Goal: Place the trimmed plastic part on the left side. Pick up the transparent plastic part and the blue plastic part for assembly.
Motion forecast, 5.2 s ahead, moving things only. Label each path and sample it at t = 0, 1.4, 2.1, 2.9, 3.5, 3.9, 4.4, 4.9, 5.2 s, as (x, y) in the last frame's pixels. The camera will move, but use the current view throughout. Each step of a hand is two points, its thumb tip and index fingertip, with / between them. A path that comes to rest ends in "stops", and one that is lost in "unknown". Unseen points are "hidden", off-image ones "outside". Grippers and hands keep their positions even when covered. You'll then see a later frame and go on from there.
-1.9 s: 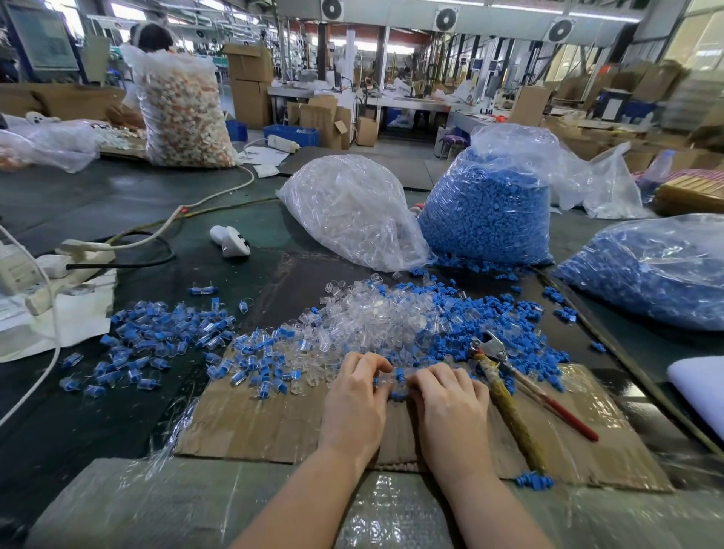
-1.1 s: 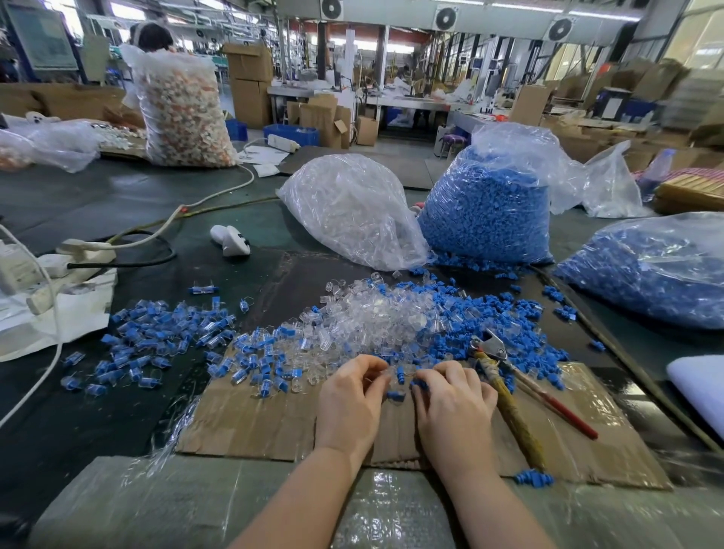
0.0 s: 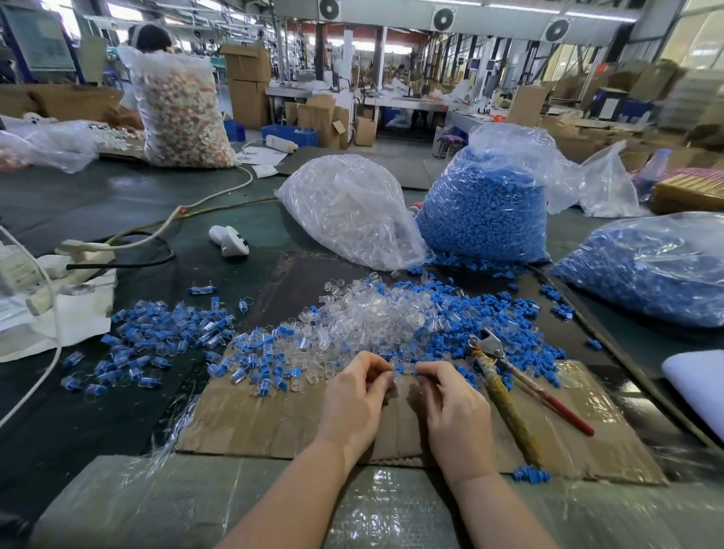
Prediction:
pliers with yellow and red handles: (496, 384) (496, 384) (493, 371) (418, 377) (417, 390) (417, 390) (421, 395) (408, 386) (417, 379)
small blue plastic part: (412, 369) (397, 378) (387, 369) (375, 359) (370, 352) (370, 352) (372, 355) (361, 344) (293, 359)
small transparent plastic part: (393, 372) (395, 374) (386, 364) (376, 353) (370, 348) (370, 348) (372, 350) (361, 340) (292, 358)
left hand: (389, 371)/(396, 373) (391, 373)/(398, 374) (390, 376)/(392, 371) (370, 347)/(374, 348) (363, 344)/(366, 345) (366, 346)/(368, 349) (368, 350)/(369, 351) (353, 335)/(354, 337) (328, 332)/(330, 334)
right hand: (422, 380)/(414, 371) (395, 392)/(395, 374) (480, 373)/(520, 350) (414, 376)/(431, 411) (423, 420)/(420, 419) (420, 420)/(420, 416) (425, 416)/(426, 423) (414, 427)/(388, 382) (419, 416)/(401, 398)

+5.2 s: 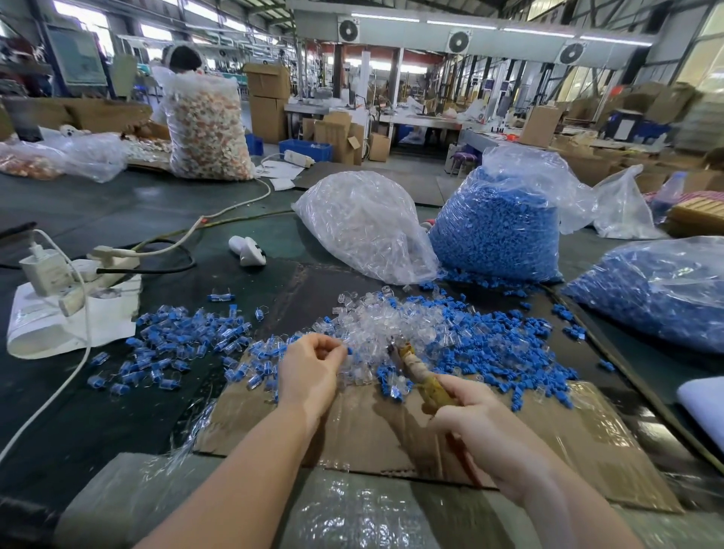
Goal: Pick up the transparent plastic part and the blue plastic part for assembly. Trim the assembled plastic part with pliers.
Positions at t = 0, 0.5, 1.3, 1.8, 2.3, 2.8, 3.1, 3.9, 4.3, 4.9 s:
pliers with yellow and red handles: (430, 387) (494, 386) (508, 379) stops
small blue plastic part: (307, 367) (205, 386) stops
small transparent plastic part: (307, 365) (203, 387) stops
small blue plastic part: hidden hidden hidden hidden hidden (422, 371) (421, 367) (406, 369) (403, 375) (398, 376)
left hand: (341, 342)/(342, 344) (280, 344)/(281, 330) (458, 410)/(469, 392) (415, 386)/(413, 387) (404, 379)/(407, 377) (394, 368)/(399, 370) (395, 367)/(400, 368) (389, 372)/(399, 360) (395, 376)/(404, 367) (390, 371)/(402, 366)
right hand: (428, 429)/(410, 409) (484, 394)/(506, 364) (461, 388)/(446, 377) (458, 386)/(446, 385) (448, 386)/(432, 375) (424, 376)/(417, 358) (422, 369)/(415, 357) (409, 374)/(409, 377) (403, 379)/(407, 388) (401, 387)/(395, 369)

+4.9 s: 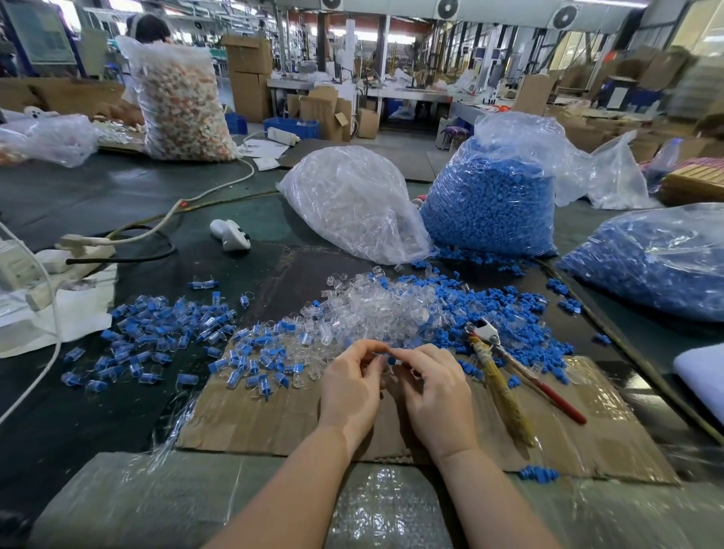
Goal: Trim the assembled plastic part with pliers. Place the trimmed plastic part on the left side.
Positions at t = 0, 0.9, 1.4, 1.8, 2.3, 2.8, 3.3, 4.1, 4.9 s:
pliers with yellow and red handles: (494, 375) (487, 353) (477, 360) (425, 379) (429, 382) (430, 384) (428, 386) (420, 387) (472, 364)
small blue plastic part: (391, 360) (390, 354) (389, 351) (383, 349) (380, 346) (381, 349) (380, 350) (375, 349) hidden
small transparent plastic part: (387, 357) (387, 353) (383, 349) (381, 346) (378, 343) (381, 345) (380, 346) (375, 344) hidden
left hand: (383, 355)/(395, 350) (386, 358)/(392, 349) (382, 354)/(388, 344) (377, 350)/(383, 343) (372, 347)/(378, 341) (375, 348)/(381, 344) (374, 350)/(379, 344) (369, 348)/(374, 342) (366, 344)/(373, 336)
right hand: (395, 370)/(387, 353) (468, 352)/(506, 334) (465, 356)/(486, 344) (420, 385)/(444, 414) (432, 407)/(422, 404) (432, 414)/(421, 413) (433, 413)/(423, 417) (423, 409)/(415, 414) (466, 378)/(477, 347)

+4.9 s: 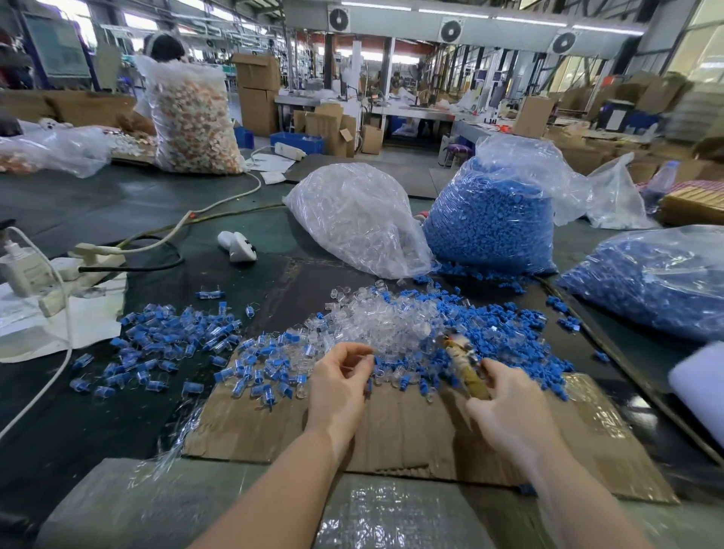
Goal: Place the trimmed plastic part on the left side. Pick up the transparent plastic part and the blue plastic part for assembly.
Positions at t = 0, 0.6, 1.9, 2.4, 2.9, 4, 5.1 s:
pliers with yellow and red handles: (472, 379) (492, 384) (496, 393) stops
small blue plastic part: hidden hidden hidden (417, 386) (409, 389) (413, 376) (402, 383)
left hand: (368, 357)/(376, 349) (263, 337)/(266, 324) (393, 372)/(400, 347) (386, 372)/(398, 364) (390, 383)/(395, 375) (390, 375)/(395, 370) (392, 383)/(395, 379)
right hand: (465, 393)/(476, 362) (475, 379)/(512, 351) (421, 387)/(420, 379) (424, 400)/(415, 380) (416, 408)/(408, 392) (414, 378)/(413, 380) (406, 386)/(408, 394)

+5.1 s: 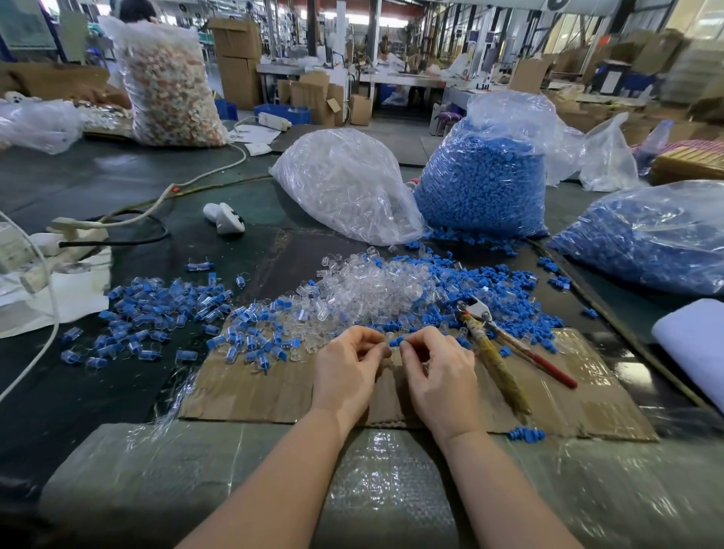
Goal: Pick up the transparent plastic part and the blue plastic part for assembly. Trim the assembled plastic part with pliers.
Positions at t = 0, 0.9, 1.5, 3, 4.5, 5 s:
pliers with yellow and red handles: (488, 349) (488, 349) (488, 349) (428, 342) (416, 361) (417, 364)
small blue plastic part: (396, 342) (392, 348) (392, 347) (379, 329) (371, 327) (370, 329)
small transparent plastic part: (387, 342) (388, 342) (390, 342) (375, 326) stops
left hand: (387, 343)/(389, 338) (384, 343)/(392, 342) (386, 344)/(394, 337) (374, 332)/(376, 326) (362, 328)/(365, 325) (365, 329)/(369, 327)
right hand: (400, 344)/(402, 352) (387, 357)/(385, 342) (390, 357)/(402, 364) (422, 343)/(438, 375) (419, 384)/(399, 379) (411, 386)/(407, 385)

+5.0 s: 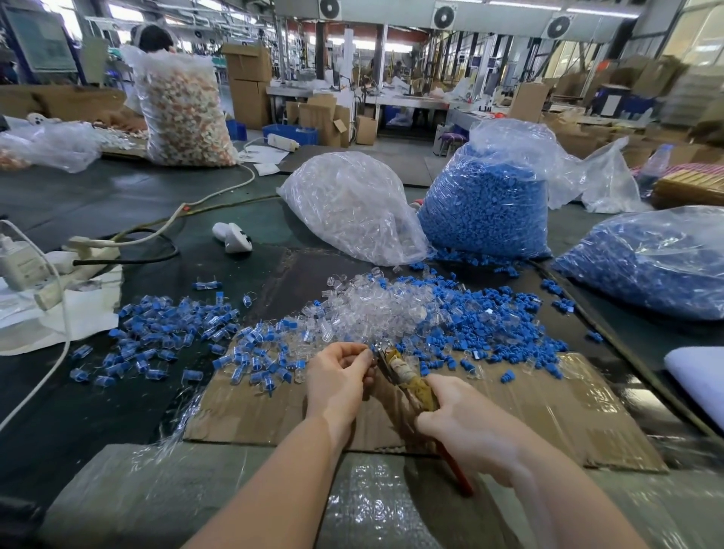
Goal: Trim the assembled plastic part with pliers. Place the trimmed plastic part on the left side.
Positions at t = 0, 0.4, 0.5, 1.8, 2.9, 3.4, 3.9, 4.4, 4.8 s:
pliers with yellow and red handles: (419, 388) (418, 389) (427, 385) (489, 372) stops
small blue plastic part: (373, 351) (374, 351) (375, 351) (204, 365) stops
small transparent plastic part: (373, 348) (373, 348) (371, 349) (203, 367) stops
left hand: (368, 350)/(372, 348) (369, 353)/(372, 350) (367, 353)/(370, 348) (330, 336)/(331, 325) (405, 378)/(400, 364) (392, 365)/(399, 360) (393, 369)/(397, 366) (398, 375)/(408, 372) (391, 368)/(400, 367)
right hand: (413, 410)/(409, 409) (421, 421)/(410, 417) (425, 417)/(415, 406) (428, 368)/(429, 369) (424, 362)/(420, 358) (420, 369)/(413, 370) (405, 375)/(405, 373) (400, 378)/(403, 378) (410, 389)/(400, 373)

